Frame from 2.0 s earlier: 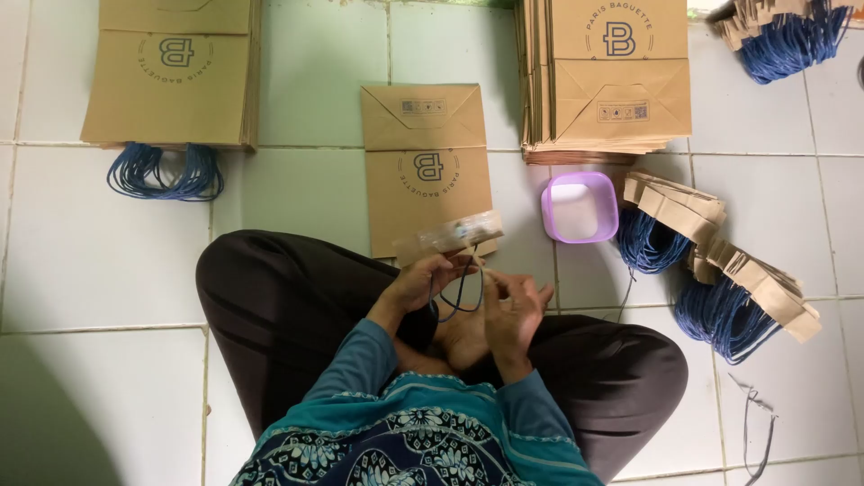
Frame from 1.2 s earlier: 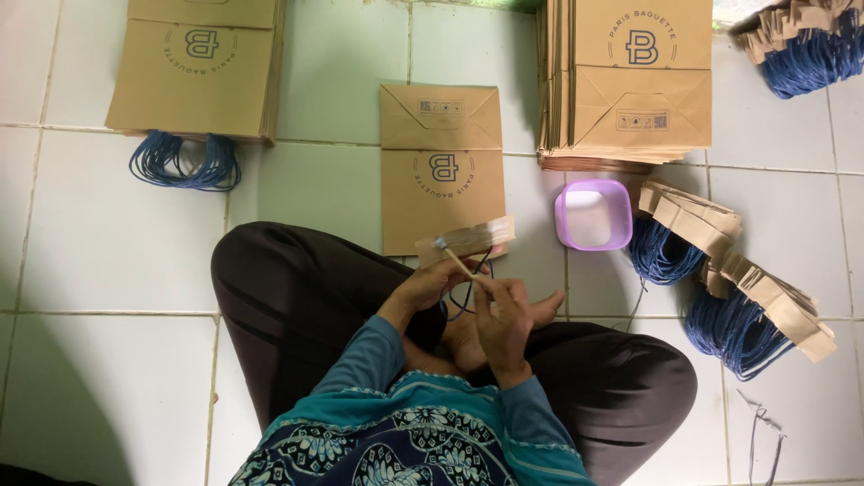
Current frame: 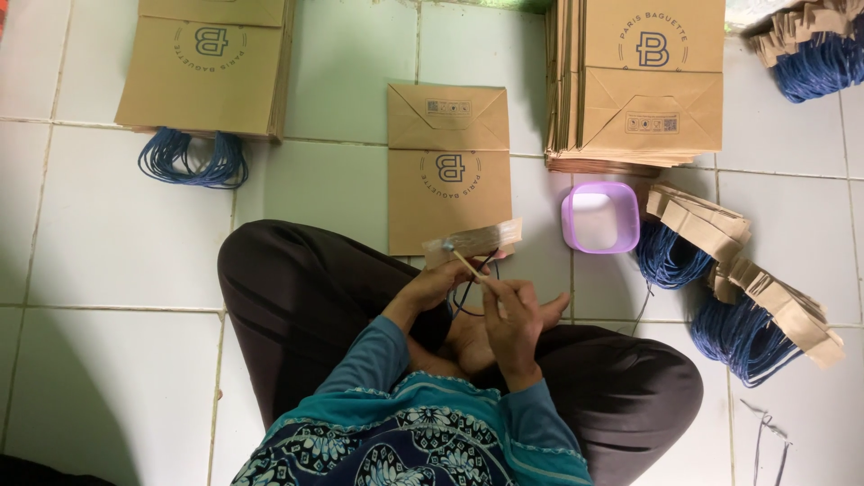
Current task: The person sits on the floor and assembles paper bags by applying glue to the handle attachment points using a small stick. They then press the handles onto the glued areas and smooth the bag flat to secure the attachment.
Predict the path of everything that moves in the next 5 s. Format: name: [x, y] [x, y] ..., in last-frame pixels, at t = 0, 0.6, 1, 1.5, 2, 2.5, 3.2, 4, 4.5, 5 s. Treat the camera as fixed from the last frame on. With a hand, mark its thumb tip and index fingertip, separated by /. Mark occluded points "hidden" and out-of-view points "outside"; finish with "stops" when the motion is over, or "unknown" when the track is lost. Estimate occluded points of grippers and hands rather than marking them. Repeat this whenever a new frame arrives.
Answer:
thin glue applicator stick: [467, 265] [473, 265] [454, 269] [462, 269] [463, 265] [483, 260] [457, 270] [458, 271] [460, 271] [500, 258]
left hand: [472, 271]/[493, 260] [485, 269]/[494, 255] [476, 270]/[496, 250] [473, 270]/[493, 245] [482, 245]/[489, 262] [482, 255]/[494, 255] [476, 252]/[492, 241] [468, 261]/[489, 238] stops
right hand: [484, 281]/[483, 276] [490, 278]/[490, 277] [477, 279]/[473, 276] [483, 277]/[484, 278] [485, 278]/[482, 277] [503, 274]/[503, 277] [475, 283]/[475, 280] [482, 285]/[481, 281] [481, 286]/[480, 281] [517, 273]/[517, 271]

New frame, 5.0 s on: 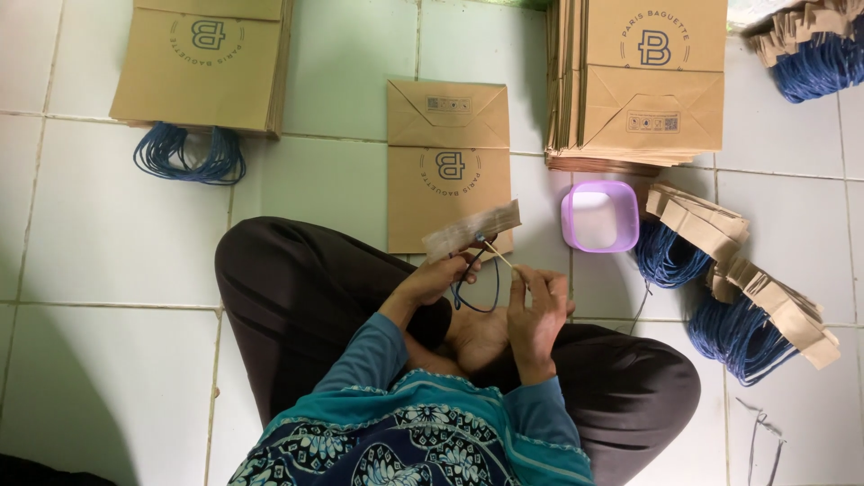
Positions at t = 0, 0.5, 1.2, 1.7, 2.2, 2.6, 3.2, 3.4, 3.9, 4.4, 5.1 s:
thin glue applicator stick: [499, 257] [526, 249] [519, 253] [521, 242] [527, 246] [608, 234] [611, 245] stops
blue cord handle with paper strip: [473, 238] [469, 238] [470, 239] [476, 241] [471, 239] [465, 238] [473, 247] [464, 237] [463, 240] [583, 241] [541, 239]
blue cord handle with paper strip: hidden hidden hidden hidden hidden hidden [491, 236] [486, 239] [498, 250] [481, 252] [434, 168]
left hand: [467, 266]/[483, 239] [468, 271]/[489, 234] [470, 271]/[494, 238] [472, 270]/[495, 242] [471, 271]/[492, 240] [468, 269]/[491, 241] [488, 261]/[490, 226] [474, 255]/[486, 237] [472, 259]/[497, 243] [469, 270]/[469, 241] [423, 265]/[445, 236]
right hand: [516, 272]/[517, 270] [539, 267]/[540, 265] [526, 273]/[525, 267] [533, 261]/[534, 258] [542, 262]/[541, 261] [619, 248]/[621, 249] [471, 280]/[472, 281] [463, 277]/[467, 276] [488, 272]/[483, 280] [596, 271]/[589, 275] [573, 263]/[572, 259]

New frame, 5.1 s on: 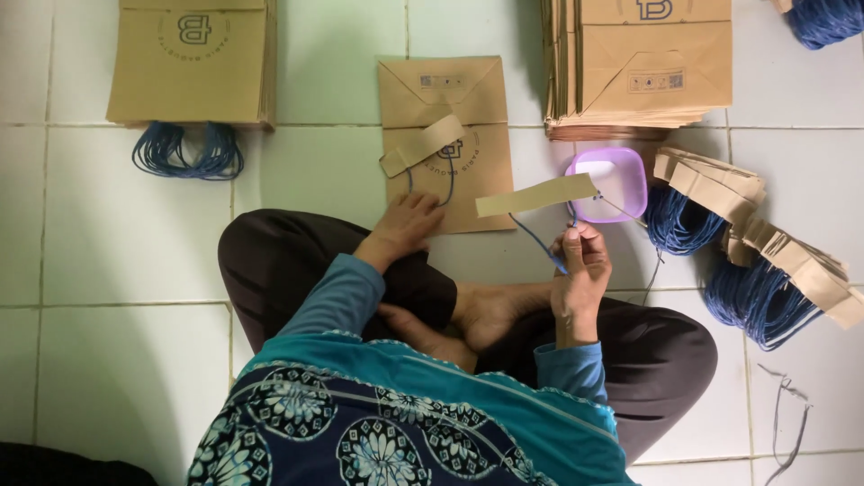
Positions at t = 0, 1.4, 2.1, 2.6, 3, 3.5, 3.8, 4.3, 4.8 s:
brown paper bag with logo: [447, 144] [444, 120] stops
blue cord handle with paper strip: [539, 207] [475, 218] [472, 226] [472, 226] [466, 225] [476, 219] [465, 220] [471, 226] [476, 219]
left hand: [424, 245]/[444, 214] [445, 192]/[445, 191] [451, 203]/[451, 203] stops
right hand: [572, 229]/[572, 224] [504, 220]/[501, 217] [494, 215]/[496, 212] [492, 214]/[497, 214] [478, 216]/[484, 211] [456, 228]/[457, 226] [475, 218]/[477, 214] [495, 217]/[498, 214] [457, 230]/[459, 224]

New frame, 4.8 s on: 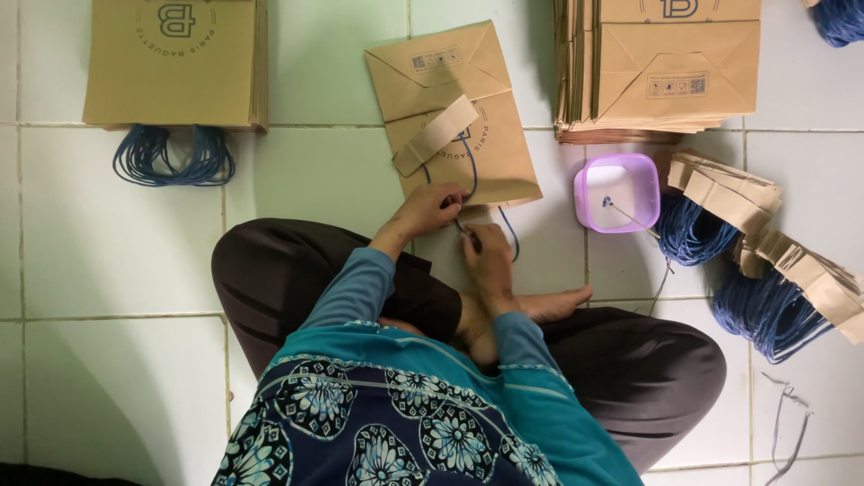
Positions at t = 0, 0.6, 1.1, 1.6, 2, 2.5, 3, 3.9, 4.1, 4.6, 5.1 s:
blue cord handle with paper strip: [483, 223] [483, 224] [483, 226] [483, 227] [482, 227] [484, 227] [484, 228] [478, 241] [478, 245] [507, 233] [507, 233]
left hand: [461, 207]/[460, 207] [463, 208]/[462, 206] [462, 208]/[461, 206] [462, 207]/[462, 206] [462, 209]/[463, 207] [462, 212]/[462, 209] [463, 210]/[463, 208] [462, 213]/[462, 211] [463, 214]/[463, 212] [453, 215]/[478, 202] [439, 237]/[450, 206]
right hand: [464, 235]/[465, 228] [465, 239]/[461, 234] [466, 239]/[461, 233] [466, 239]/[461, 232] [467, 241]/[461, 228] [466, 241]/[459, 229] [466, 239]/[459, 229] [510, 229]/[501, 216] [505, 232]/[496, 222] [469, 223]/[477, 199] [462, 222]/[462, 200]

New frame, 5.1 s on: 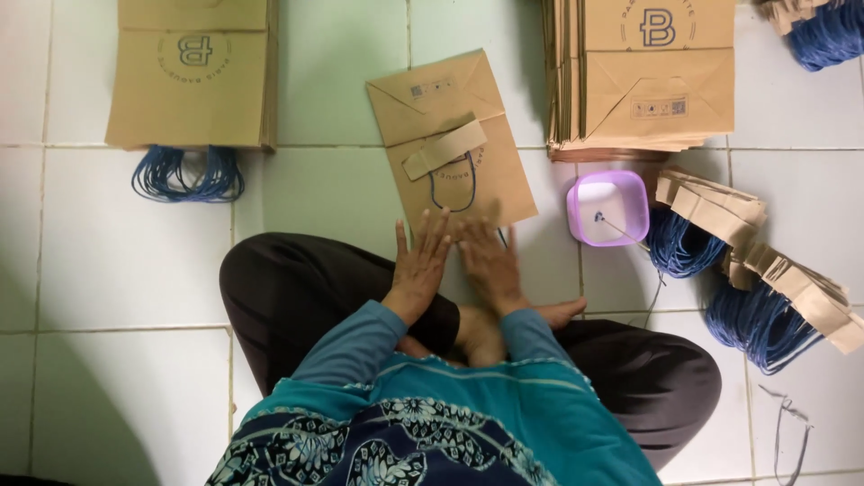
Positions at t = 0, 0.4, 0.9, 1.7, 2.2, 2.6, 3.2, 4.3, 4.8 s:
blue cord handle with paper strip: [447, 158] [447, 158] [447, 158] [455, 160] [524, 234] [529, 276] [512, 258] [464, 237] [485, 250]
left hand: [440, 252]/[451, 222] [436, 259]/[449, 233] [436, 259]/[451, 236] [443, 186]/[426, 187] [481, 261]/[477, 252] [476, 260]/[475, 252] [455, 243]/[459, 245] [441, 223]/[464, 222] [467, 231]/[480, 227]
right hand: [463, 238]/[463, 217] [454, 246]/[449, 225] [451, 239]/[458, 212] [480, 239]/[481, 232] [533, 227]/[527, 228] [531, 253]/[525, 288] [534, 249]/[528, 261] [464, 295]/[470, 262] [525, 249]/[519, 240]

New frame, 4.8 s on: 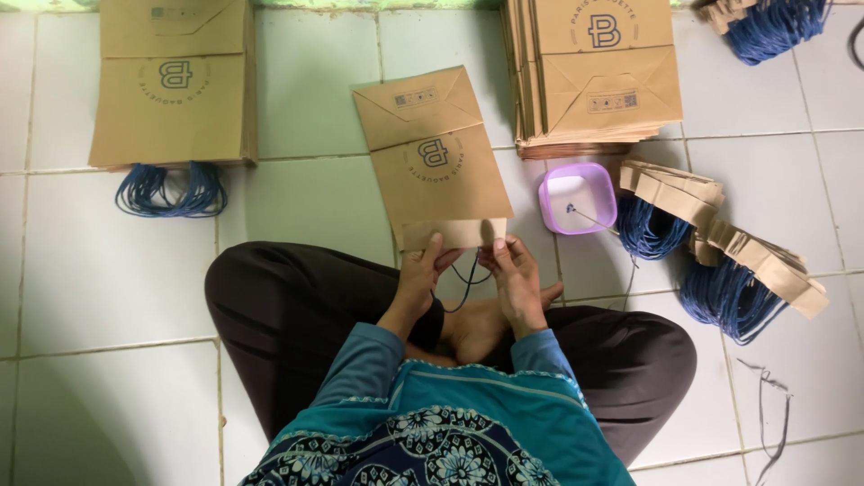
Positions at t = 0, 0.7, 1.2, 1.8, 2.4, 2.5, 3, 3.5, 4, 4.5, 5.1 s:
thin glue applicator stick: [593, 220] [589, 220] [580, 218] [563, 226] [602, 215] [601, 215] [570, 221] [573, 218] [558, 225] [580, 216] [482, 246]
left hand: [439, 227]/[451, 224] [454, 239]/[452, 230] [452, 241]/[452, 232] [443, 237]/[451, 227] [438, 232]/[453, 221] [439, 233]/[454, 222] [434, 234]/[454, 225] [433, 236]/[456, 225] [440, 239]/[461, 227] [448, 244]/[459, 224] [449, 242]/[461, 222]
right hand: [495, 241]/[490, 234] [602, 236]/[604, 220] [591, 230]/[591, 225] [574, 233]/[573, 229] [608, 239]/[608, 235] [606, 239]/[607, 237] [581, 233]/[582, 229] [583, 232]/[581, 228] [568, 235]/[567, 230] [589, 234]/[590, 229] [500, 263]/[499, 257]

